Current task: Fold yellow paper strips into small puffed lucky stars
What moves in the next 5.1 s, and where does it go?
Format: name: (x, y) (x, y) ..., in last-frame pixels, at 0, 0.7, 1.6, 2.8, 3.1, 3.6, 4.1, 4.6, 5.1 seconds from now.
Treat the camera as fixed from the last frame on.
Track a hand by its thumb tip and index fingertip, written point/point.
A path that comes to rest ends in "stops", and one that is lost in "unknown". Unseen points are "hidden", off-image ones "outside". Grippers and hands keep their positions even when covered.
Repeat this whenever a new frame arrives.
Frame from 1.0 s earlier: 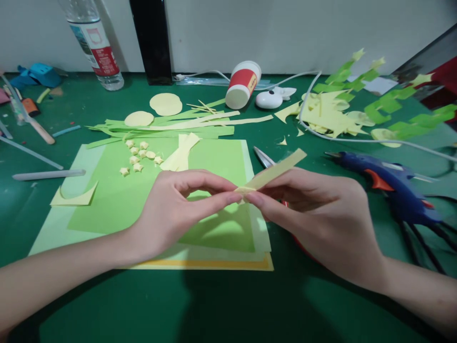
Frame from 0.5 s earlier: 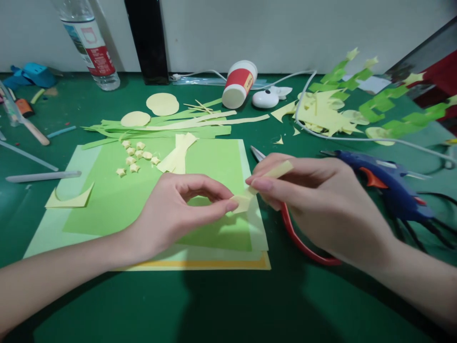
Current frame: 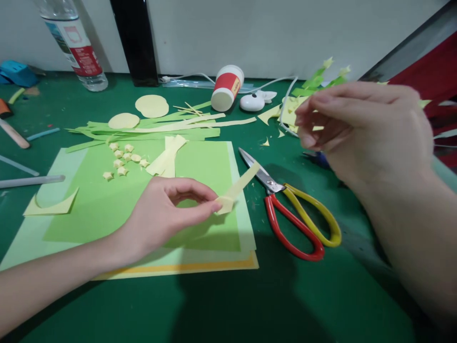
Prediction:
yellow paper strip with pentagon fold: (228, 200) (226, 192) (224, 188) (224, 198) (217, 193) (219, 195) (224, 203) (234, 215) (232, 193)
left hand: (224, 208)/(222, 211) (221, 203)/(218, 199) (219, 200)/(215, 196) (220, 209)/(226, 207) (216, 196)/(216, 193) (218, 195)/(223, 198) (220, 206)/(217, 203) (217, 221)/(240, 232) (208, 192)/(218, 199)
right hand: (304, 105)/(302, 115) (250, 161)/(245, 165) (223, 201)/(227, 202) (226, 209)/(230, 222) (229, 198)/(229, 206) (232, 201)/(231, 215) (224, 210)/(227, 229) (237, 210)/(244, 241) (235, 196)/(243, 213)

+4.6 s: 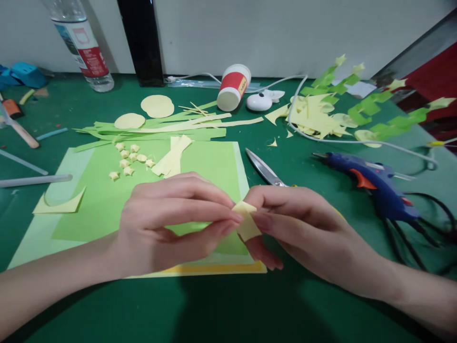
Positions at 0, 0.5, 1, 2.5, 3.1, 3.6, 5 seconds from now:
yellow paper strip with pentagon fold: (246, 218) (243, 194) (232, 214) (213, 198) (214, 194) (217, 188) (205, 176)
scissors with red and yellow handles: (274, 179) (274, 179) (274, 179) (274, 179) (300, 203) hidden (272, 182)
left hand: (228, 224)/(253, 236) (218, 193)/(229, 201) (230, 220)/(227, 242) (214, 203)/(209, 230) (216, 203)/(217, 228) (215, 196)/(224, 225) (207, 183)/(211, 211)
right hand: (250, 213)/(257, 245) (246, 198)/(254, 215) (236, 219)/(243, 231) (295, 212)/(290, 193) (310, 222)/(294, 191) (304, 212)/(280, 171) (271, 185)/(268, 170)

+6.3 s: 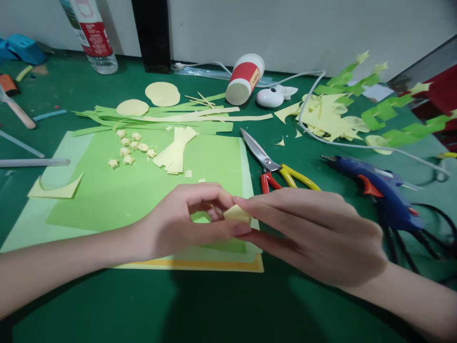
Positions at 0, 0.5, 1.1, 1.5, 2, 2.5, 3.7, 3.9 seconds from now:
yellow paper strip with pentagon fold: (238, 215) (245, 217) (250, 217) (247, 222) (247, 215) (243, 211) (236, 209) (237, 208)
left hand: (250, 228)/(242, 231) (237, 214)/(240, 229) (247, 217)/(237, 231) (248, 226)/(228, 239) (241, 216)/(232, 235) (241, 216)/(231, 232) (231, 209)/(224, 226) (231, 209)/(226, 218)
right hand: (243, 224)/(237, 217) (248, 217)/(243, 215) (251, 212)/(241, 214) (246, 222)/(235, 221) (254, 212)/(242, 216) (245, 211)/(240, 209) (233, 217)/(241, 213) (236, 219)/(242, 215)

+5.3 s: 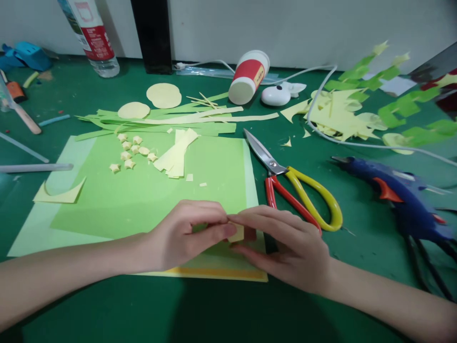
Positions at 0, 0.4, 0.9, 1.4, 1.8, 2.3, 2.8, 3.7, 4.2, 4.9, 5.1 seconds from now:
yellow paper strip with pentagon fold: (237, 232) (242, 224) (244, 234) (242, 232) (242, 231) (240, 231) (241, 229) (248, 231) (250, 231) (247, 230) (245, 232)
left hand: (238, 231)/(236, 248) (237, 229)/(229, 243) (231, 239)/(227, 227) (225, 233)/(226, 225) (224, 231)/(227, 224) (222, 227)/(226, 226) (228, 230)/(227, 222) (246, 228)/(239, 237) (244, 233)/(244, 242) (241, 233)/(238, 229) (239, 233)/(237, 238)
right hand: (236, 241)/(229, 225) (241, 230)/(238, 218) (247, 239)/(239, 231) (243, 235)/(235, 229) (244, 235)/(235, 230) (241, 235)/(236, 228) (242, 232)/(237, 222) (249, 239)/(245, 224) (250, 239)/(248, 226) (243, 233)/(248, 225) (244, 236)/(244, 227)

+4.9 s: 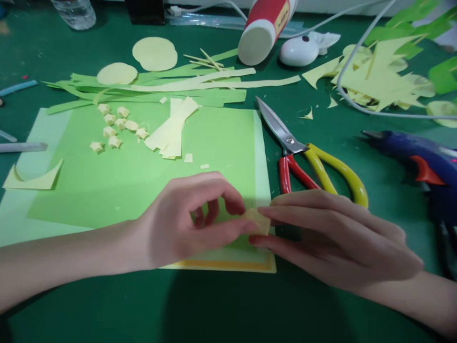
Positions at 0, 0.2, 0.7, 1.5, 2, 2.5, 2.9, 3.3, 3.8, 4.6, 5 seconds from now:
yellow paper strip with pentagon fold: (257, 222) (255, 225) (257, 225) (257, 230) (250, 225) (249, 222) (250, 221) (252, 218) (250, 230) (258, 222) (255, 222)
left hand: (251, 226)/(245, 221) (248, 226)/(244, 231) (247, 231)/(236, 219) (241, 230)/(237, 230) (239, 225)/(231, 221) (235, 213)/(224, 220) (237, 219)/(225, 221) (246, 226)/(235, 230) (239, 227)/(232, 243) (249, 234)/(240, 220) (244, 232)/(238, 216)
right hand: (252, 226)/(259, 217) (254, 230)/(254, 219) (258, 231)/(253, 219) (262, 237)/(255, 221) (253, 233)/(250, 218) (248, 227)/(246, 218) (250, 225)/(246, 215) (258, 219)/(252, 238) (260, 229)/(250, 222) (261, 226)/(256, 213) (257, 230)/(253, 216)

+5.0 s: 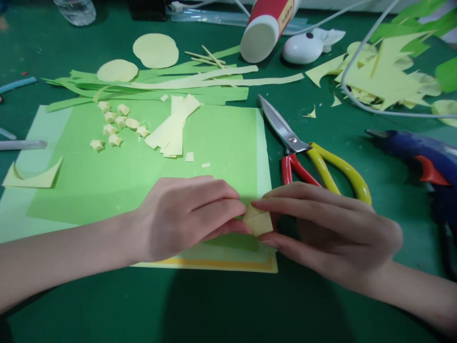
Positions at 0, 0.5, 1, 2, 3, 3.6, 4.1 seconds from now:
yellow paper strip with pentagon fold: (258, 221) (253, 223) (255, 224) (240, 222) (266, 219) (266, 221) (267, 215)
left hand: (246, 231)/(239, 216) (232, 224)/(229, 218) (236, 225)/(228, 216) (232, 208)/(233, 208) (255, 224)/(252, 233) (256, 221)/(257, 233) (250, 220)/(268, 216)
right hand: (260, 229)/(256, 215) (255, 230)/(249, 217) (252, 231)/(246, 215) (244, 225)/(237, 223) (272, 230)/(262, 207) (267, 228)/(265, 213) (271, 222)/(269, 216)

